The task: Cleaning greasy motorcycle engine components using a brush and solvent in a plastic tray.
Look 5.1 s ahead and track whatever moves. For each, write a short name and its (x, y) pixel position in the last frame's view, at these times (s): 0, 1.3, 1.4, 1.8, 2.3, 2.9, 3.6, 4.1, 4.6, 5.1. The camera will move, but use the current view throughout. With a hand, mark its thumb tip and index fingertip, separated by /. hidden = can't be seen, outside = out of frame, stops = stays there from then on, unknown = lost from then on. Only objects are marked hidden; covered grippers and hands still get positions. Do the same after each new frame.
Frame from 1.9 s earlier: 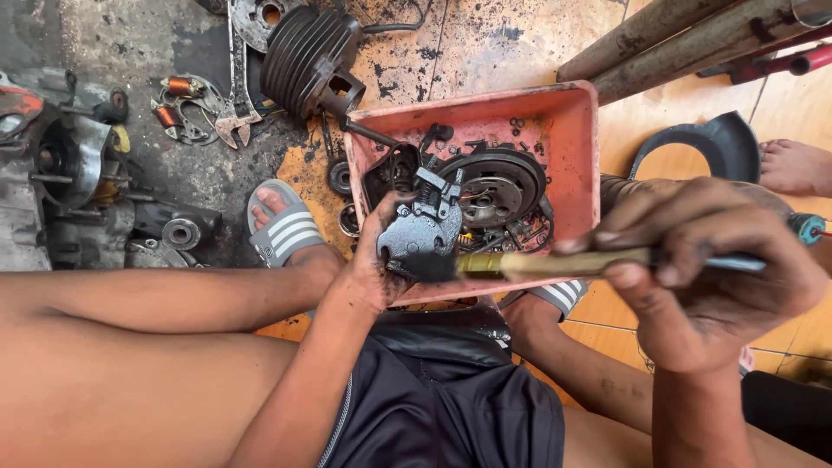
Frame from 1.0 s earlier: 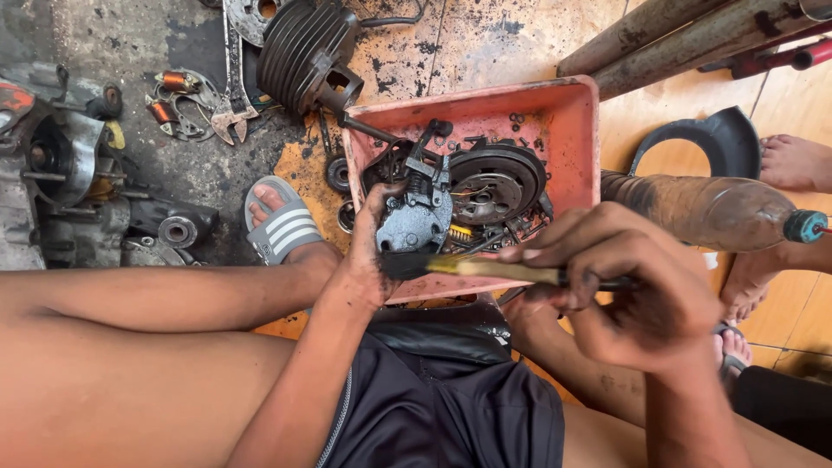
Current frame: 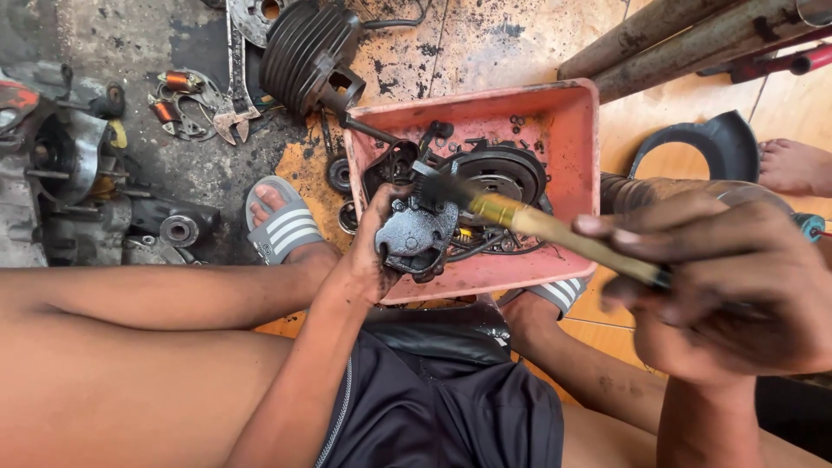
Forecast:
wooden-handled paintbrush: (566, 235) (546, 258) (579, 227) (556, 230) (532, 259) (554, 254) (547, 268) (571, 257) (541, 264) (521, 282)
metal engine part with spring and lever: (416, 226) (404, 219) (410, 218) (410, 215) (409, 219) (408, 219) (409, 227) (400, 223) (401, 224) (397, 218)
left hand: (399, 188)/(425, 199) (402, 222)/(385, 183) (407, 238)/(390, 185) (409, 221)/(392, 181) (414, 228)/(393, 184) (400, 208)/(393, 190) (402, 227)/(392, 187) (380, 196)/(387, 181) (405, 234)/(382, 185) (391, 181)/(440, 207)
right hand: (598, 285)/(639, 322) (568, 256)/(615, 277) (624, 230)/(675, 282) (585, 242)/(633, 275) (541, 268)/(589, 287) (579, 269)/(623, 289) (561, 279)/(604, 302) (595, 263)/(655, 301) (552, 263)/(599, 291) (609, 327)/(605, 329)

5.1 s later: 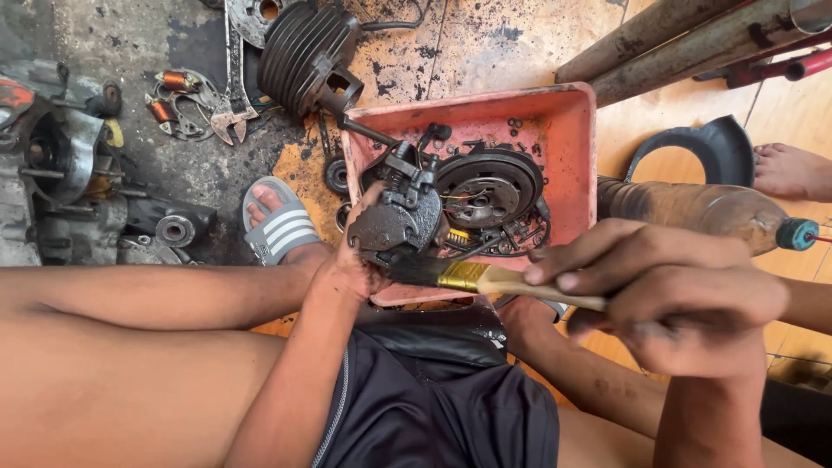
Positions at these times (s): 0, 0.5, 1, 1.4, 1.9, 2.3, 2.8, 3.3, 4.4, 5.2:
wooden-handled paintbrush: (520, 283) (541, 253) (525, 276) (496, 288) (507, 303) (502, 289) (529, 277) (541, 281) (607, 280) (498, 276)
metal engine part with spring and lever: (395, 217) (397, 217) (396, 224) (389, 218) (391, 229) (391, 228) (395, 232) (396, 238) (400, 237) (398, 218)
left hand: (390, 180)/(438, 207) (394, 182)/(421, 221) (390, 196)/(406, 191) (376, 192)/(392, 187) (394, 190)/(413, 205) (366, 256)/(384, 185) (384, 188)/(397, 198) (386, 194)/(396, 201) (400, 233)/(394, 191) (376, 177)/(398, 177)
right hand: (608, 329)/(603, 331) (592, 289)/(623, 302) (559, 325)/(594, 343) (520, 352)/(543, 361) (594, 375)/(575, 360) (534, 343)/(575, 348) (562, 338)/(624, 352) (611, 363)/(637, 375) (645, 297)/(662, 291) (507, 361)/(516, 345)

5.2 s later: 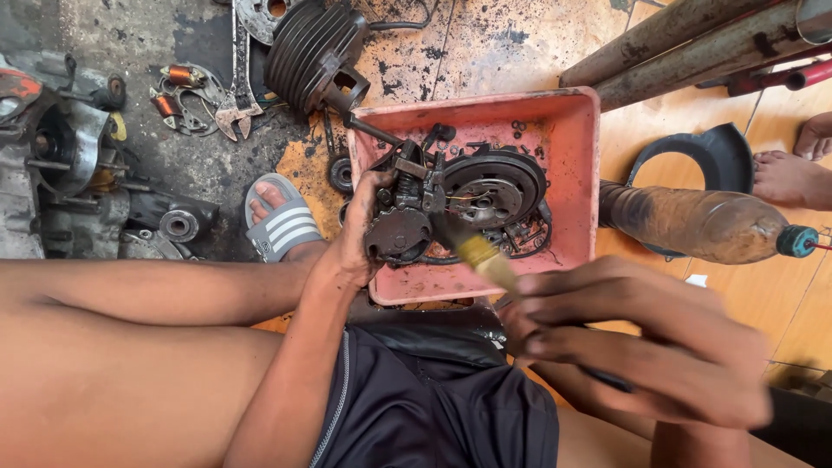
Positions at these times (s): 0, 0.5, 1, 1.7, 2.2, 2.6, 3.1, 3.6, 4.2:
wooden-handled paintbrush: (507, 277) (478, 279) (471, 285) (466, 229) (465, 200) (437, 211) (478, 131) (501, 180) (455, 205)
metal engine part with spring and lever: (402, 220) (385, 211) (386, 213) (380, 200) (383, 199) (371, 188) (360, 174) (383, 196) (376, 196)
left hand: (380, 179)/(403, 180) (386, 194)/(379, 181) (377, 206)/(378, 184) (345, 166)/(380, 171) (361, 163)/(401, 171) (339, 164)/(387, 169) (320, 150)/(370, 150) (353, 153)/(396, 161) (379, 167)/(398, 159)
right hand: (515, 360)/(524, 344) (525, 402)/(490, 385) (519, 399)/(496, 393) (486, 336)/(489, 323) (490, 311)/(471, 282) (490, 310)/(498, 314) (481, 130)/(511, 136) (543, 197)/(575, 209) (480, 229)/(513, 253)

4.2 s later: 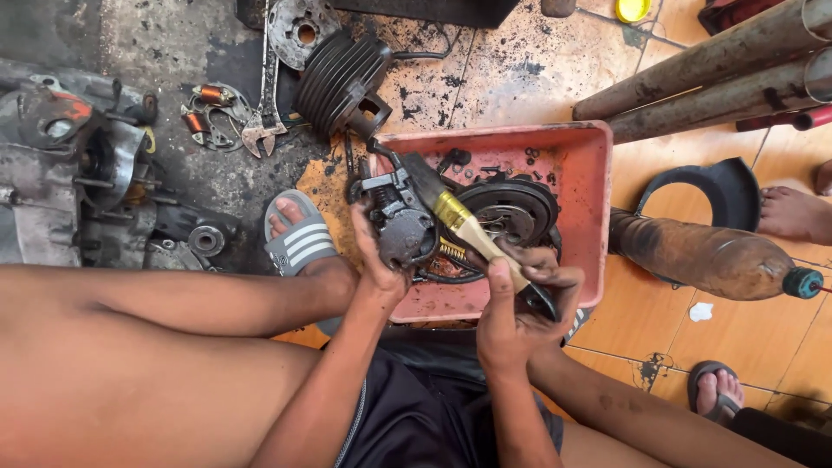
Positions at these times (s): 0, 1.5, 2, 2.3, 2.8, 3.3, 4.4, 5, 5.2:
wooden-handled paintbrush: (478, 238) (526, 255) (499, 279) (521, 273) (501, 286) (513, 301) (540, 302) (517, 277) (519, 257)
metal engine part with spring and lever: (400, 222) (393, 227) (382, 219) (378, 219) (383, 230) (392, 235) (417, 228) (422, 210) (427, 206)
left hand: (406, 197)/(421, 187) (406, 232)/(379, 203) (397, 225)/(352, 201) (335, 207)/(360, 196) (344, 205)/(380, 189) (353, 204)/(407, 195) (420, 229)/(403, 198) (375, 193)/(400, 207) (404, 177)/(421, 204)
right hand: (503, 263)/(532, 286) (559, 269)/(608, 284) (517, 297)/(567, 311) (542, 301)/(593, 319) (521, 317)/(569, 337) (531, 333)/(581, 349) (554, 318)/(600, 331) (525, 292)/(571, 312) (532, 267)/(575, 287)

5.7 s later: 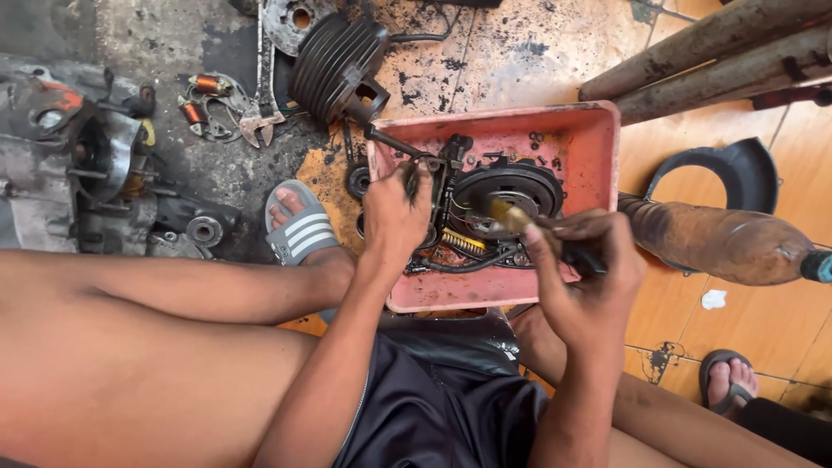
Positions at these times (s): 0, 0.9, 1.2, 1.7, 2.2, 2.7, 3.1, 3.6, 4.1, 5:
wooden-handled paintbrush: (530, 229) (508, 223) (517, 219) (528, 214) (541, 193) (524, 231) (471, 231) (448, 237) (497, 229) (496, 244)
metal engine part with spring and lever: (430, 191) (434, 190) (434, 190) (423, 177) (408, 153) (401, 180) (396, 182) (402, 188) (408, 197) (420, 237)
black metal engine cover: hidden hidden hidden hidden (421, 206) (421, 206) (421, 206) (421, 206) (439, 260) (464, 257)
left hand: (432, 172)/(426, 182) (429, 169)/(427, 187) (431, 170)/(427, 189) (389, 154)/(392, 164) (374, 134)/(384, 143) (396, 164)/(394, 199) (393, 166)/(386, 201) (396, 168)/(387, 201) (405, 174)/(391, 212) (456, 275)/(430, 270)
right hand: (530, 228)/(572, 241) (517, 219)/(554, 231) (526, 217)/(564, 230) (541, 212)/(583, 229) (571, 197)/(608, 215) (537, 208)/(551, 196) (466, 244)/(458, 247) (446, 242)/(449, 234) (488, 265)/(487, 258) (490, 259)/(494, 252)

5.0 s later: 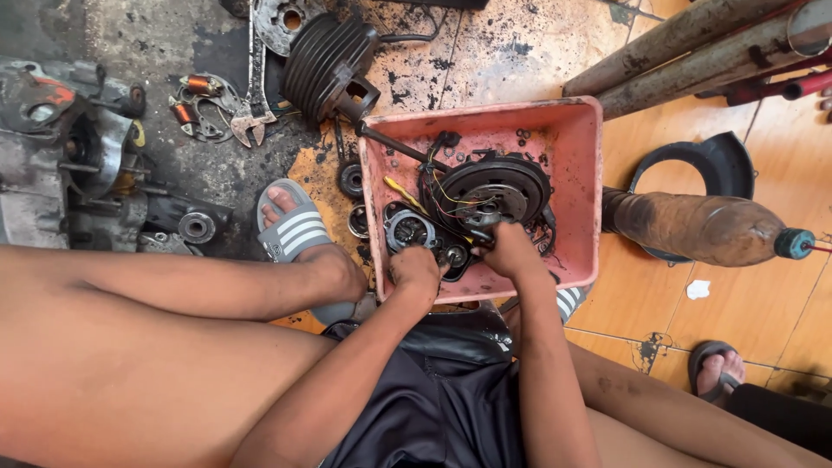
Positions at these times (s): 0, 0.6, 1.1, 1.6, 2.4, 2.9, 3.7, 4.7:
wooden-handled paintbrush: (484, 238) (551, 187) (557, 191) (582, 206) (556, 194) (531, 225) (549, 206) (542, 204)
metal engine part with spring and lever: (410, 234) (410, 230) (402, 213) (405, 230) (400, 210) hidden hidden hidden
round black flywheel assembly with wires: (495, 195) (495, 196) (490, 196) (487, 200) (492, 198) (481, 221) (486, 234) (489, 230)
left hand: (446, 270)/(420, 267) (448, 258)/(421, 264) (465, 226)/(470, 176) (415, 277)/(414, 261) (461, 234)/(471, 162) (452, 252)/(471, 205) stops
right hand: (478, 252)/(482, 246) (522, 194)/(536, 169) (532, 201)/(538, 181) (555, 221)/(561, 219) (524, 202)/(531, 180) (504, 248)/(506, 234) (523, 223)/(539, 213) (521, 196)/(527, 184)

